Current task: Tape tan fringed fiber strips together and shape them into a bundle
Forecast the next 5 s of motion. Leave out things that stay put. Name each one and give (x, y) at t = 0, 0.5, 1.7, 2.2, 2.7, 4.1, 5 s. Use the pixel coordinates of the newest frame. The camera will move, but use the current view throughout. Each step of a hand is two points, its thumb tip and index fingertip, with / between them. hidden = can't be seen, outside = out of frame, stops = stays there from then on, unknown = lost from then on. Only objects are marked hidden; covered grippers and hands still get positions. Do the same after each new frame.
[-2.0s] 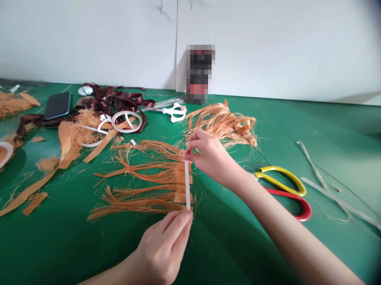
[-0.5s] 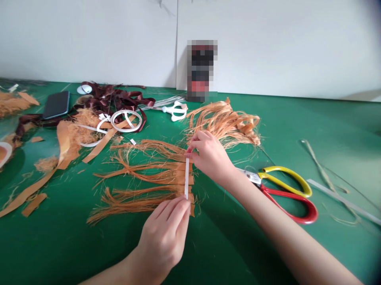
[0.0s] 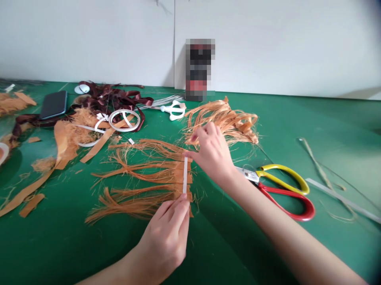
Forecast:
white tape strip: (185, 180) (184, 179) (185, 173) (184, 169) (185, 179) (180, 193) (180, 192)
row of tan fringed strips: (165, 180) (165, 180) (165, 180) (165, 180) (165, 180) (171, 190) (170, 189)
left hand: (180, 215)/(192, 206) (182, 208)/(193, 199) (183, 205)/(188, 188) (181, 204)/(189, 188) (182, 222)/(189, 209) (171, 191)/(174, 186) (172, 181)/(174, 185)
right hand: (186, 151)/(191, 145) (187, 152)/(188, 149) (189, 195)/(189, 197) (194, 191)/(192, 195) (194, 193)/(188, 195) (186, 168)/(183, 166) (187, 168)/(181, 166)

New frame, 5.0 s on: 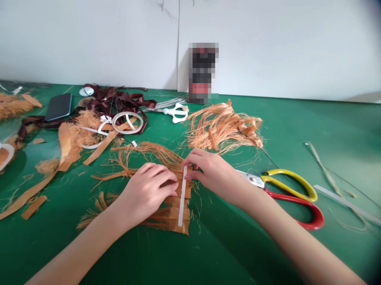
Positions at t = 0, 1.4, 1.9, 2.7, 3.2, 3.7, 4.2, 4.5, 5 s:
left hand: (175, 185)/(176, 189) (189, 223)/(187, 190) (187, 210)/(187, 174) (187, 210)/(184, 179) (188, 209)/(183, 178) (188, 211)/(182, 177) stops

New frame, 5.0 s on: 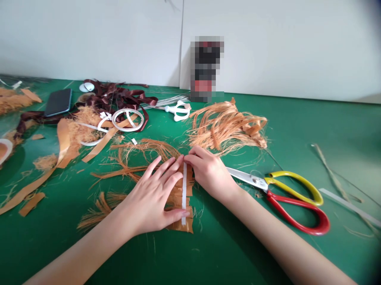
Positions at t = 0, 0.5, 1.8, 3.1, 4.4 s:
right hand: (192, 159)/(184, 164) (190, 165)/(190, 171) (189, 159)/(186, 164) stops

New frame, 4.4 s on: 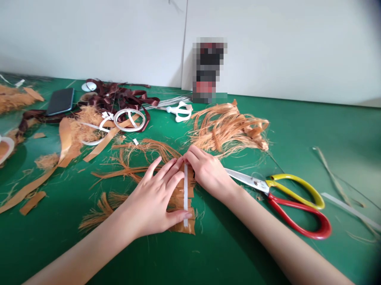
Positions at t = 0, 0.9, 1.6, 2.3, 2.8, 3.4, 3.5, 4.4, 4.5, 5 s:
white tape strip: (186, 195) (186, 195) (186, 195) (186, 204) (194, 229) (211, 253) (212, 254) (207, 243) (187, 186) (183, 171)
left hand: (192, 213)/(184, 172) (192, 212)/(184, 171) (193, 213)/(184, 172) (193, 220)/(189, 167) (192, 223)/(188, 164) (192, 231)/(188, 164) (192, 231)/(188, 164) (188, 232)/(187, 162) (179, 211)/(187, 160) (181, 180)/(176, 192)
right hand: (190, 158)/(186, 166) (186, 162)/(183, 166) (197, 164)/(189, 170) (219, 195)/(211, 206) (258, 250)/outside outside outside (197, 177)/(202, 182) (195, 159)/(199, 163) (201, 146)/(196, 143)

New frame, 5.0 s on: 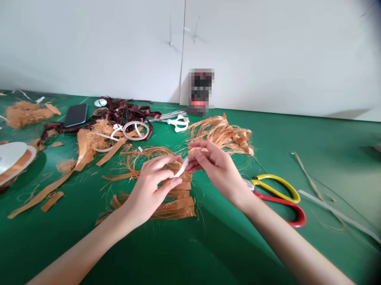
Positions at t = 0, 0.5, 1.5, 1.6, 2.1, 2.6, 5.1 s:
white tape strip: (182, 169) (163, 157) hidden hidden hidden hidden hidden
tan fiber bundle on wire stem: (221, 135) (221, 135) (221, 135) (221, 135) (221, 135) (219, 138) outside
left hand: (180, 177)/(176, 187) (156, 159)/(160, 165) (143, 143)/(143, 139) (145, 144)/(145, 141) (148, 150)/(149, 145) (152, 151)/(152, 144) outside/(133, 268)
right hand: (194, 150)/(191, 147) (191, 171)/(189, 149) (260, 164)/(259, 163) (258, 164)/(256, 163) (250, 161)/(251, 163) (259, 162)/(256, 159) (235, 229)/(225, 239)

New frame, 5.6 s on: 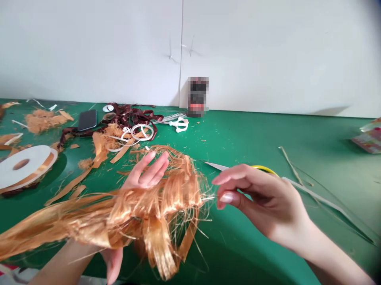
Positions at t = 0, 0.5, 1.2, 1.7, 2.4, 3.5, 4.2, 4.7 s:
tan fiber bundle on wire stem: (143, 210) (114, 190) (134, 175) (142, 130) (154, 136) stops
long tan frayed ribbon strip: (189, 236) (189, 236) (189, 236) (189, 236) (189, 236) (199, 202) (220, 154) (230, 135)
right hand: (223, 191)/(220, 189) (186, 156)/(206, 143) (200, 159)/(207, 156) (204, 137)/(214, 137) (195, 147)/(197, 144) (182, 250)/(173, 252) (240, 135)/(245, 128) (260, 108)/(280, 106)

